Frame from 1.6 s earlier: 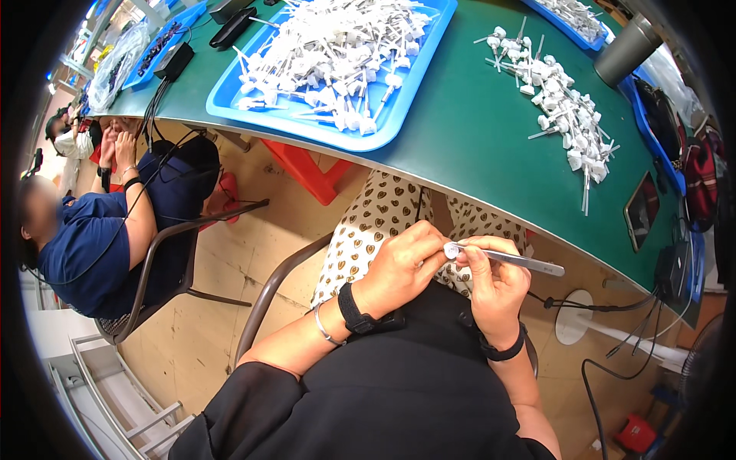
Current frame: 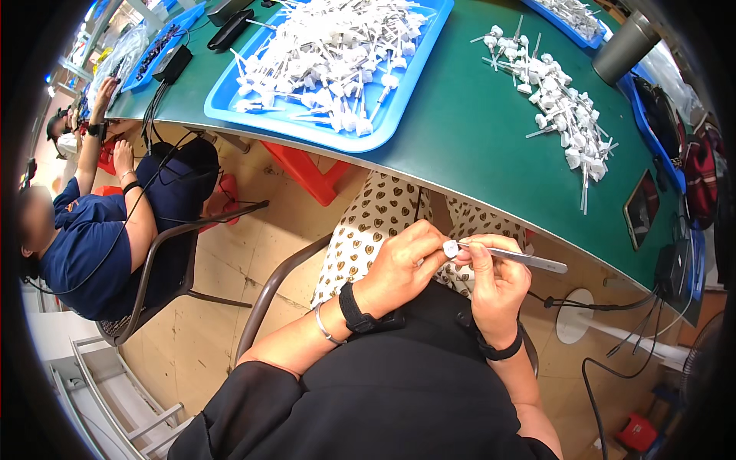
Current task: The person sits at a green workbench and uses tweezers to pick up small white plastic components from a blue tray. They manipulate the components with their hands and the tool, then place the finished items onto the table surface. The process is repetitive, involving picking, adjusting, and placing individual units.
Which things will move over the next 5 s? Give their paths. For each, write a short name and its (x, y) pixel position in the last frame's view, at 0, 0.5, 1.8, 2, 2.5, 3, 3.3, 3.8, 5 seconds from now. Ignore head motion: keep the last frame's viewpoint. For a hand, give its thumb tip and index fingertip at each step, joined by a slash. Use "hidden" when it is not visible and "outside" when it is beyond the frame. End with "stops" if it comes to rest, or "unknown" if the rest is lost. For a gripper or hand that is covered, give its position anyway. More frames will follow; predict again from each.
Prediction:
metal tweezers: (513, 256) (509, 254) (578, 274) (579, 273) (548, 260) (519, 259) (512, 263) (511, 263) (507, 259)
white plastic component with stem: hidden hidden hidden (548, 106) (463, 251) (448, 243) (449, 247) (449, 249) (448, 255)
left hand: (448, 252)/(448, 248) (448, 253)/(450, 248) (540, 116)/(540, 106) (542, 115)/(544, 109) (465, 249)/(474, 245) (447, 252)/(452, 234) (448, 253)/(448, 245) (448, 254)/(448, 247) (448, 257)/(446, 254)
right hand: (472, 245)/(471, 242) (468, 248)/(466, 243) (545, 257)/(551, 243) (546, 257)/(550, 243) (533, 256)/(522, 243) (480, 249)/(483, 239) (468, 250)/(471, 242) (468, 249)/(469, 243) (465, 250)/(466, 248)

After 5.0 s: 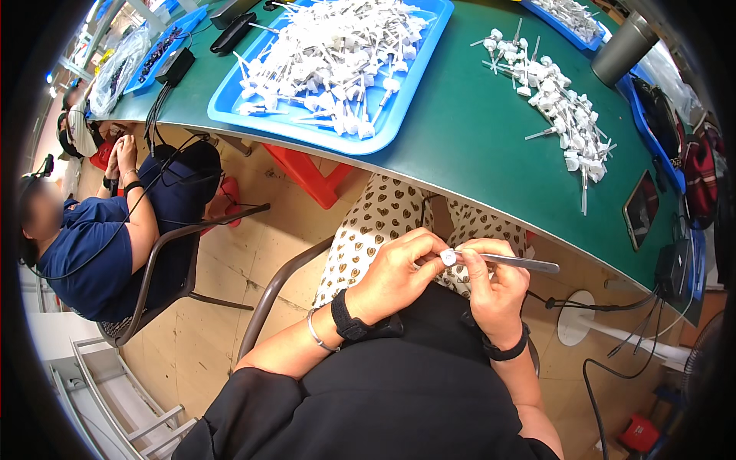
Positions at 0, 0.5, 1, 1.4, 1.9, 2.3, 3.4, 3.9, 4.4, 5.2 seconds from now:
metal tweezers: (507, 260) (514, 264) (510, 267) (509, 267) (507, 266) (494, 269) (505, 260) (506, 260) (507, 261) (525, 258)

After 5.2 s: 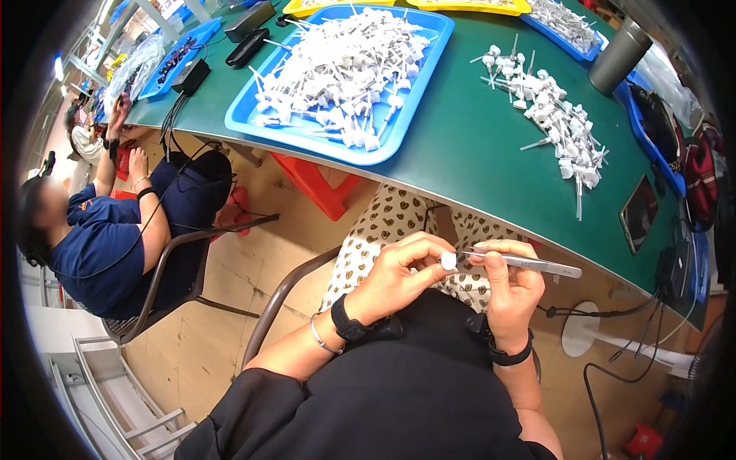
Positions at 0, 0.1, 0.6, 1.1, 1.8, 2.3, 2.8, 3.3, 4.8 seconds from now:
metal tweezers: (521, 262) (520, 259) (460, 255) (480, 247) (563, 262) (578, 261) (559, 247) (547, 235) (534, 246)
white plastic component with stem: (449, 261) (445, 254) (444, 242) (454, 255) hidden hidden hidden hidden hidden
white plastic component with stem: hidden hidden hidden hidden hidden hidden hidden (402, 110) (102, 195)
left hand: (445, 267)/(448, 260) (443, 266)/(448, 251) (445, 255)/(452, 234) (451, 261)/(457, 250) (327, 39)/(304, 3) (531, 137)/(525, 132) (525, 117)/(518, 116) (415, 126)/(420, 131) (104, 198)/(110, 177)
right hand: (484, 254)/(488, 246) (486, 251)/(487, 246) (451, 258)/(438, 257) (459, 257)/(447, 265) (582, 265)/(531, 240) (585, 271)/(553, 246) (560, 248)/(539, 228) (536, 239)/(527, 221) (523, 253)/(512, 240)

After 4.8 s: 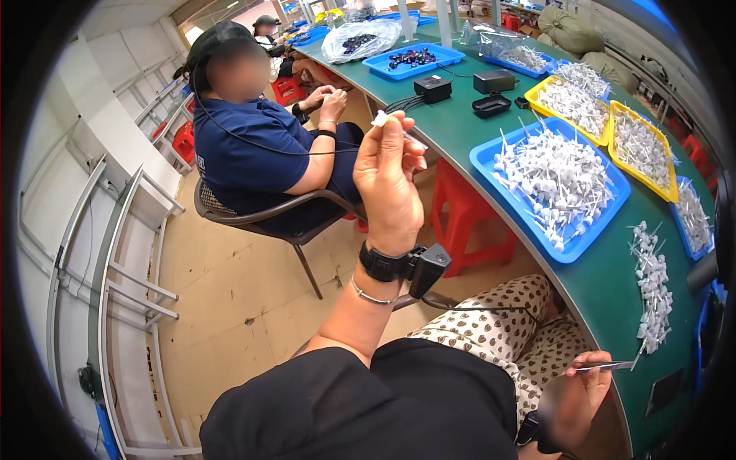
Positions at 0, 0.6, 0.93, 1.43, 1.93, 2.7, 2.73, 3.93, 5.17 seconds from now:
metal tweezers: (603, 366) (600, 366) (597, 363) (599, 364) (606, 367) (605, 365) (602, 366) (604, 372) (583, 378)
white plastic component with stem: (382, 120) (378, 125) (412, 126) (560, 211) (585, 329) (578, 334) (574, 335) (560, 339) (556, 344)
left hand: (387, 124)/(397, 115) (384, 129)/(392, 120) (419, 132)/(431, 124) (566, 222)/(572, 220) (579, 339)/(580, 337) (571, 348)/(576, 349) (568, 349)/(574, 350) (556, 348)/(565, 345) (549, 351)/(553, 351)
right hand: (595, 366)/(591, 357) (595, 363)/(589, 356) (594, 362)/(588, 353) (595, 362)/(589, 355) (607, 365)/(601, 355) (603, 368)/(599, 357) (603, 368)/(598, 357) (598, 367)/(599, 355) (564, 357)/(572, 349)

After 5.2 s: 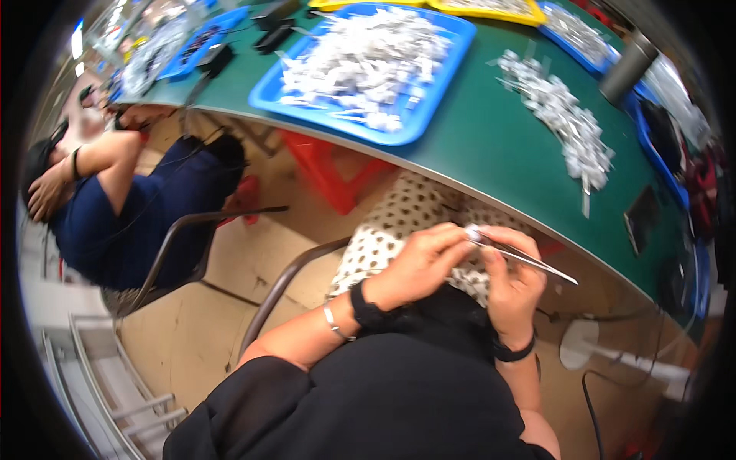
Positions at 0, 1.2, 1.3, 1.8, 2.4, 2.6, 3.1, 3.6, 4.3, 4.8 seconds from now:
metal tweezers: (529, 260) (538, 237) (562, 248) (532, 262) (530, 265) (529, 265) (533, 260) (533, 259) (545, 270) (539, 259)
white plastic component with stem: (473, 233) (492, 227) (494, 229) (463, 241) (466, 249) (466, 250) (468, 253) (468, 254) (479, 251) (465, 237)
left hand: (469, 246)/(475, 242) (489, 244)/(487, 240) (492, 248)/(489, 242) (464, 250)/(473, 237) (465, 257)/(474, 243) (465, 258)/(473, 245) (462, 259)/(472, 248) (465, 260)/(474, 249) (471, 258)/(480, 249) (465, 250)/(468, 245)
right hand: (489, 247)/(493, 233) (531, 233)/(525, 218) (541, 235)/(536, 219) (494, 257)/(499, 242) (485, 251)/(489, 244) (485, 250)/(488, 244) (490, 249)/(492, 243) (489, 250)/(490, 246) (505, 256)/(505, 249) (499, 249)/(502, 239)

